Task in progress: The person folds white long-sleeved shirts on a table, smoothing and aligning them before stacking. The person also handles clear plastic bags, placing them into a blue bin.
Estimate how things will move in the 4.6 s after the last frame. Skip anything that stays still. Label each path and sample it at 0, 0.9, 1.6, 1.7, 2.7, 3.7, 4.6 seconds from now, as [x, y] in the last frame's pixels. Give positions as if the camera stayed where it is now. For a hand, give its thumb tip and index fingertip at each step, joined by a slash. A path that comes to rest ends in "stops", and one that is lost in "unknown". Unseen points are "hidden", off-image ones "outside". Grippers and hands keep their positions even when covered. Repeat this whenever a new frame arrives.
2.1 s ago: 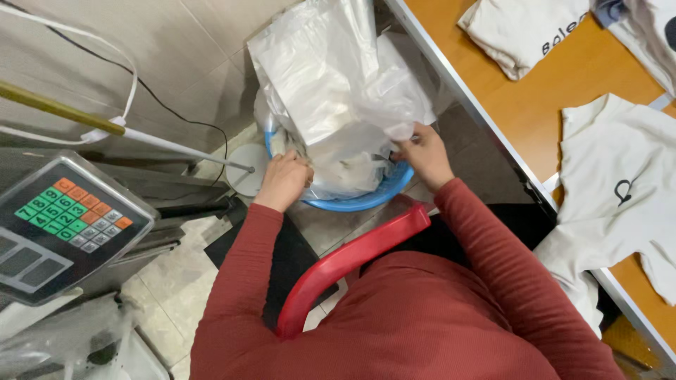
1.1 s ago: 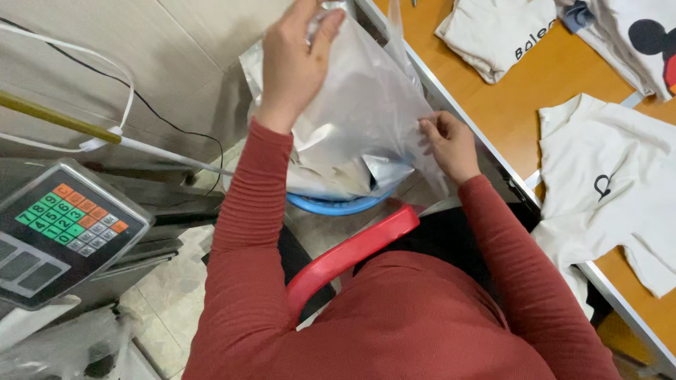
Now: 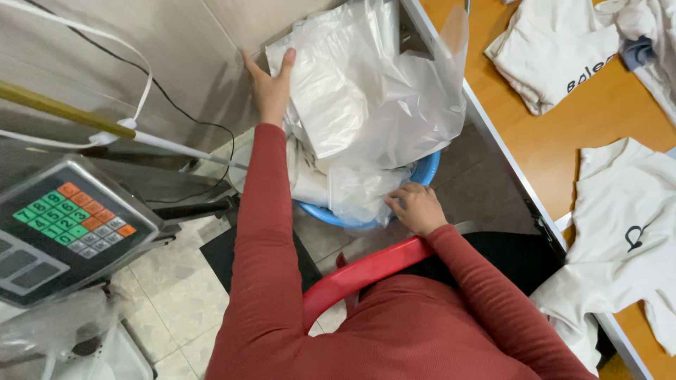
stack of clear plastic bags: [343, 95] [401, 161] [386, 151] [389, 149] [410, 177] stops
large clear plastic bag: hidden [320, 71] [330, 62] [333, 52] outside [469, 19] [455, 48]
crumpled clear plastic bag: hidden hidden hidden hidden hidden [295, 113] [308, 93]
left hand: [292, 55]/[241, 51] [353, 214]/[362, 203] [294, 88]/[291, 89] [301, 75]/[296, 75] outside [316, 95]/[317, 87] [402, 76]/[408, 69]
right hand: [389, 203]/[392, 196] [380, 207]/[384, 177] [356, 216]/[344, 195] [364, 221]/[351, 194] [404, 120]/[433, 66] [500, 49]/[472, 49] [461, 102]/[465, 79]

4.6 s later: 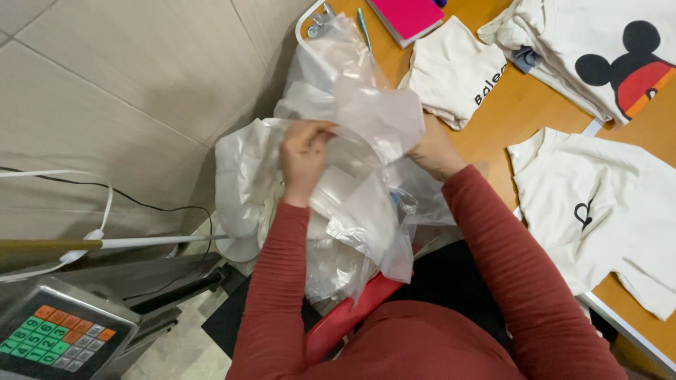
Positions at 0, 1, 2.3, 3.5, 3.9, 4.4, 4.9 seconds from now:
white shirt with black heart print: [589, 216] [589, 216] [589, 216] [589, 216] [636, 241] [626, 237] [650, 250]
large clear plastic bag: [354, 106] [387, 97] outside hidden hidden hidden hidden
crumpled clear plastic bag: [248, 174] [173, 102] [218, 166] stops
left hand: [327, 132]/[329, 125] [261, 205]/[192, 178] [562, 141]/[574, 93] outside outside [633, 236]/[656, 208] [625, 227]/[645, 187]
right hand: [385, 138]/[383, 116] outside/[547, 25] outside outside [675, 293]/outside [634, 271]/[665, 253] [674, 300]/outside

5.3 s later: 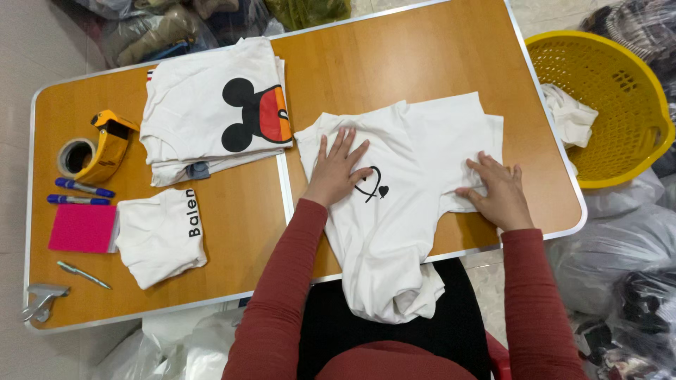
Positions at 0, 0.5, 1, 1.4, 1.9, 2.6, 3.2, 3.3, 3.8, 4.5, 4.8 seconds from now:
white shirt with black heart print: [396, 195] [398, 196] [398, 197] [397, 200] [401, 177] [386, 146] stops
stack of white paper sheets: [180, 340] [180, 340] [180, 340] [180, 340] [180, 340] [180, 340] [189, 320] [188, 321] [187, 322] [204, 374] outside
left hand: [371, 170]/[365, 141] [351, 158]/[344, 140] [359, 165]/[352, 142] [374, 182]/[356, 155] [391, 159]/[369, 128] [239, 287]/[237, 285] [158, 329]/[156, 325] [158, 328]/[147, 324] [128, 336]/[120, 332] outside outside
right hand: [460, 191]/[471, 163] [480, 150]/[494, 153] [504, 169]/[517, 162] [459, 186]/[474, 168] [431, 159]/[455, 133] [404, 161]/[407, 141] [246, 373]/outside [243, 373]/outside outside [229, 317]/[179, 332] outside

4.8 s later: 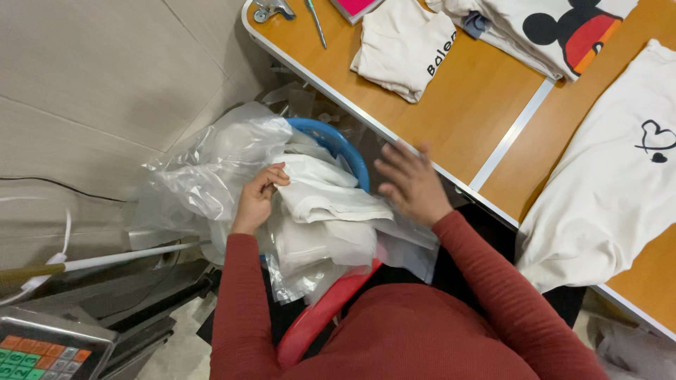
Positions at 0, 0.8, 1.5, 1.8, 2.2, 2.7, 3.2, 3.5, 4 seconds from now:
stack of white paper sheets: [322, 192] [326, 193] [335, 198] [341, 200] [346, 199] [329, 195] [338, 182] [329, 172] [315, 157]
single white paper sheet: hidden hidden [347, 194] [353, 187] [357, 172] [328, 153] [290, 167] [414, 233] [536, 227]
left hand: [275, 191]/[285, 187] [317, 209]/[312, 200] [328, 215]/[316, 201] [348, 205]/[328, 184] [354, 180]/[344, 183] [304, 130]/[297, 148] [181, 124]/[203, 132] [350, 2]/[379, 14] [611, 314]/[579, 248]
right hand: [382, 186]/[377, 162] [363, 205]/[362, 191] [373, 194]/[369, 182] [377, 177]/[371, 171] [384, 147]/[377, 138] [347, 235]/[337, 205] [364, 190]/[362, 175] [391, 186]/[390, 174] [582, 195]/[597, 194]

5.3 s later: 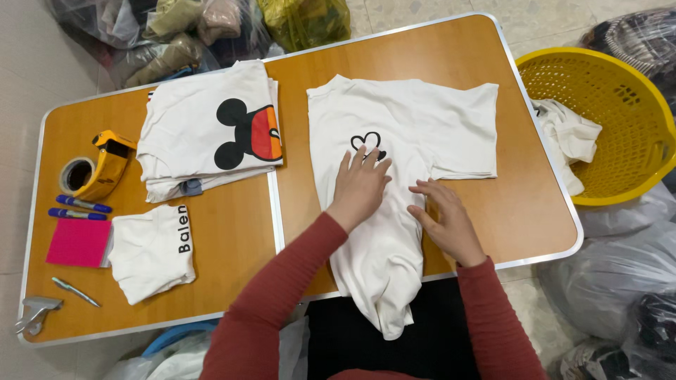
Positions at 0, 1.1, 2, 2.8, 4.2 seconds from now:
white shirt with black heart print: [386, 185] [385, 123] [417, 167] [428, 171] [407, 182]
left hand: [390, 180]/[389, 158] [372, 101]/[378, 79] [336, 261]/[326, 244] [298, 208]/[302, 210] [312, 261]/[292, 261]
right hand: [412, 211]/[416, 190] [450, 122]/[465, 104] [481, 209]/[477, 187] [482, 211]/[485, 185] [480, 207]/[490, 192]

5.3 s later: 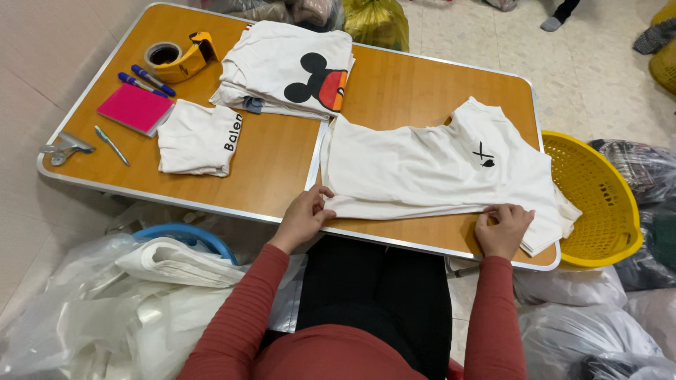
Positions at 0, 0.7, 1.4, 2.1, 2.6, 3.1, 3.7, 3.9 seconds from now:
left hand: [334, 212]/[328, 197] [327, 188]/[327, 185] [336, 190]/[332, 173] [339, 183]/[332, 159] [331, 180]/[330, 177] [322, 176]/[314, 174] [319, 152]/[319, 159] [317, 176]/[314, 182]
right hand: [488, 213]/[489, 211] [489, 213]/[489, 212] [502, 195]/[506, 184] [517, 195]/[547, 193] [475, 223]/[485, 215] [478, 224]/[484, 220] [495, 214]/[499, 216] [482, 226]/[487, 222]

